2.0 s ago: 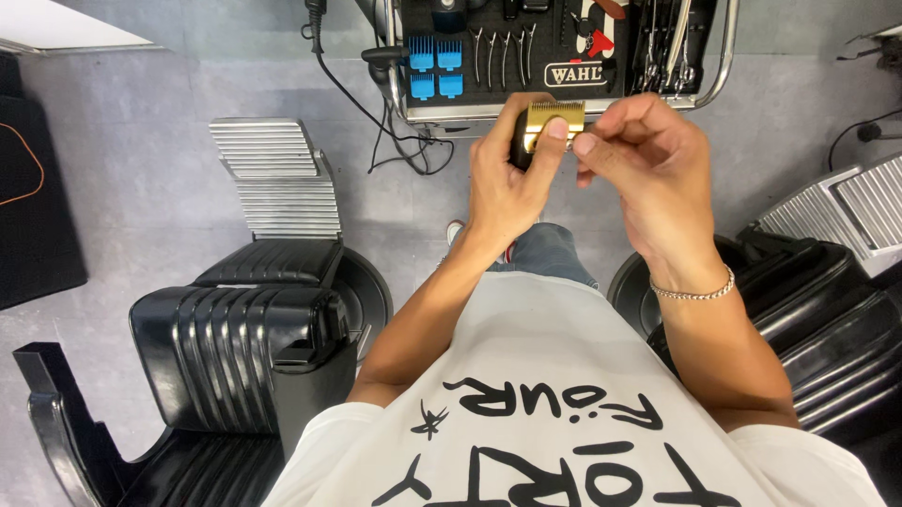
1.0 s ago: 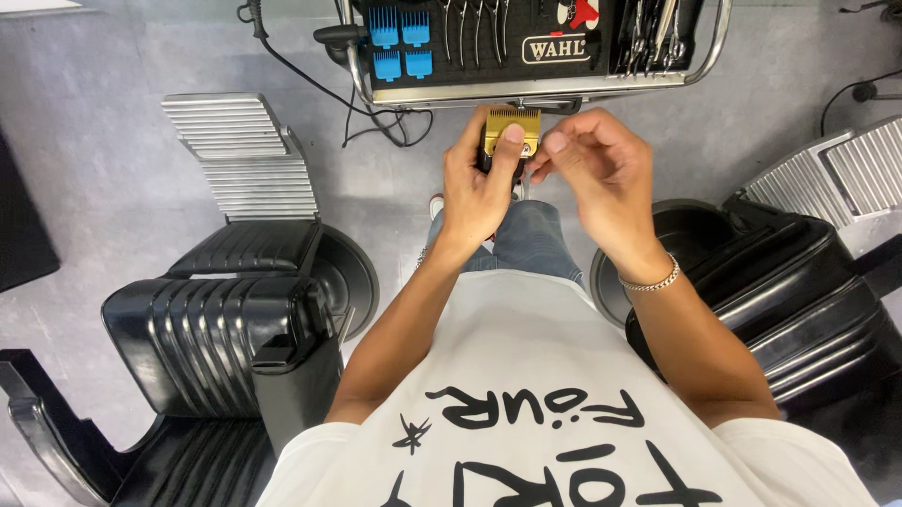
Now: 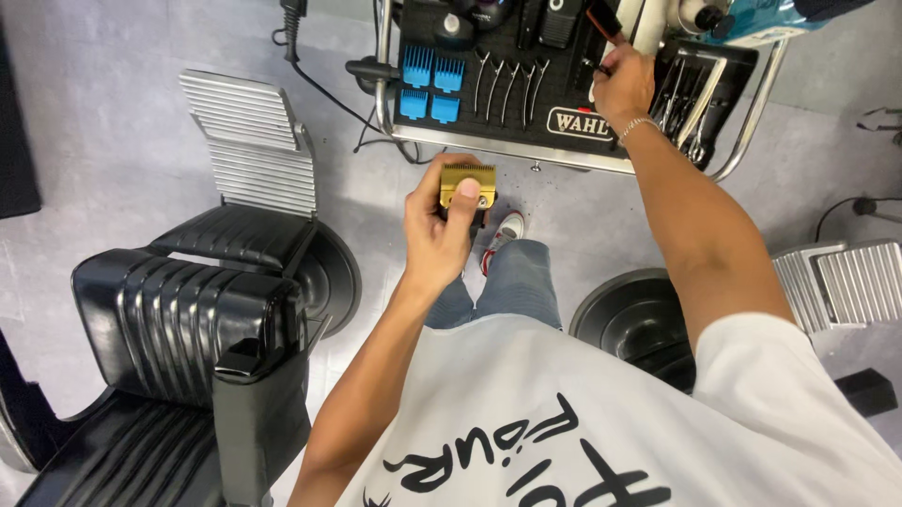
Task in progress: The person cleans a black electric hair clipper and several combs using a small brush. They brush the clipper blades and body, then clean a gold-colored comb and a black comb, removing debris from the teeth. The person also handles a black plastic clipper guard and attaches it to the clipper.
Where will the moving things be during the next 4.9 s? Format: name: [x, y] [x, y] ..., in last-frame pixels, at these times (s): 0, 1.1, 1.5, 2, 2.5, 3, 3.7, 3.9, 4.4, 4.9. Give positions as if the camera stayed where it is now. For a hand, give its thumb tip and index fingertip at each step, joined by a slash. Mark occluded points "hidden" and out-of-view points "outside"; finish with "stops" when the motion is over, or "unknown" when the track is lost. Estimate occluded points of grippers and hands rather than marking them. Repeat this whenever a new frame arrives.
black hair clipper with gold blade: [465, 194] [542, 350] [541, 329] [540, 337] [545, 353] [539, 349] [536, 341] [540, 348] [541, 342] [535, 336]
small black round-handled screwdriver: [598, 66] [594, 410] [583, 394] [582, 405] [610, 394] [586, 394] [574, 389] [575, 390] [579, 392] [649, 420]
small silver screw: hidden [551, 435] hidden hidden hidden [549, 433] [542, 428] [545, 412] [550, 378] [554, 351]
left hand: [473, 179]/[482, 170] [560, 358]/[566, 327] [555, 342]/[560, 301] [558, 350]/[565, 319] [565, 367]/[566, 333] [559, 358]/[562, 331] [555, 350]/[557, 327] [557, 360]/[559, 334] [558, 352]/[562, 324] [549, 350]/[559, 311]
right hand: [596, 72]/[606, 63] [627, 463]/[584, 461] [607, 459]/[576, 444] [559, 465]/[566, 427] [580, 438]/[601, 411] [568, 453]/[595, 450] [564, 454]/[591, 448] [559, 459]/[575, 438] [566, 456]/[590, 460] [647, 493]/[651, 489]

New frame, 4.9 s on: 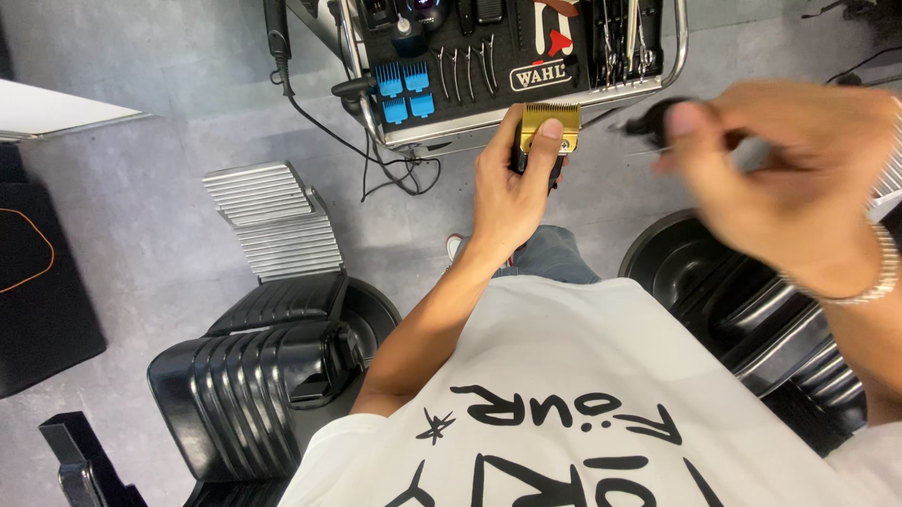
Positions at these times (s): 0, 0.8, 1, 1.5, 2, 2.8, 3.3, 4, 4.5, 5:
black hair clipper with gold blade: [544, 139] [550, 138] [554, 140] [556, 142] [568, 145] [528, 140] [506, 131] [551, 68] [563, 69] [589, 111]
small black round-handled screwdriver: [662, 124] [706, 129] [676, 139] [616, 170] [604, 166] [731, 63] [574, 81] hidden hidden [748, 47]
small silver screw: [565, 145] [571, 148] [576, 151] [582, 160] hidden hidden [509, 105] [567, 48] [582, 48] [618, 84]
left hand: [557, 126]/[557, 118] [562, 125]/[566, 123] [568, 128]/[568, 120] [574, 132]/[570, 116] [593, 140]/[584, 132] [530, 105]/[548, 104] [465, 107]/[513, 111] [509, 52]/[560, 40] [537, 58]/[570, 41] [590, 109]/[597, 60]
right hand: [673, 121]/[685, 150] [706, 115]/[729, 89] [652, 145]/[664, 115] [645, 166]/[624, 163] [663, 187]/[621, 167] [716, 88]/[713, 83] [549, 78]/[565, 92] [549, 83]/[551, 79] [551, 75]/[559, 75] [671, 41]/[692, 44]

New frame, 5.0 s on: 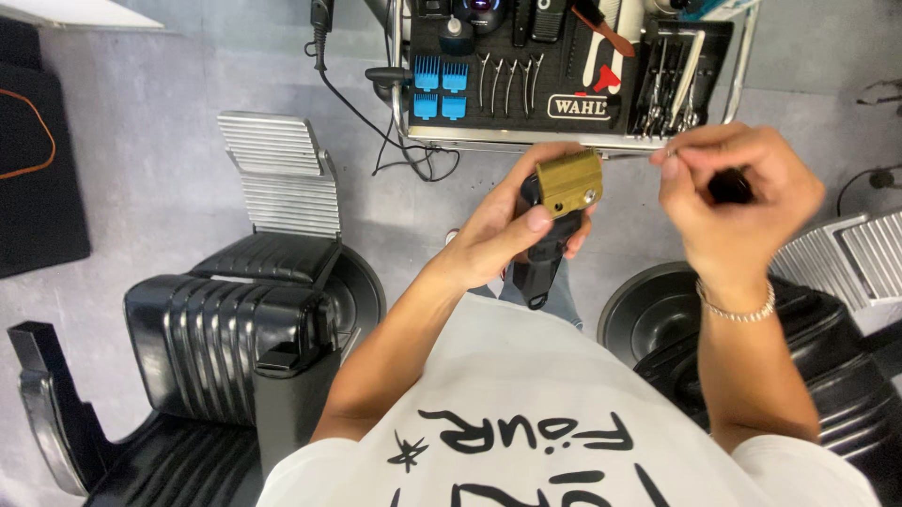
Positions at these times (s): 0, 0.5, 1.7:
black hair clipper with gold blade: [555, 214] [583, 261] [585, 285]
small black round-handled screwdriver: [729, 186] [707, 321] [703, 357]
small silver screw: [669, 152] [622, 273] [610, 304]
left hand: [550, 222]/[579, 158] [600, 292]/[612, 207] [603, 314]/[612, 236]
right hand: [659, 154]/[677, 164] [630, 269]/[649, 264] [623, 305]/[633, 301]

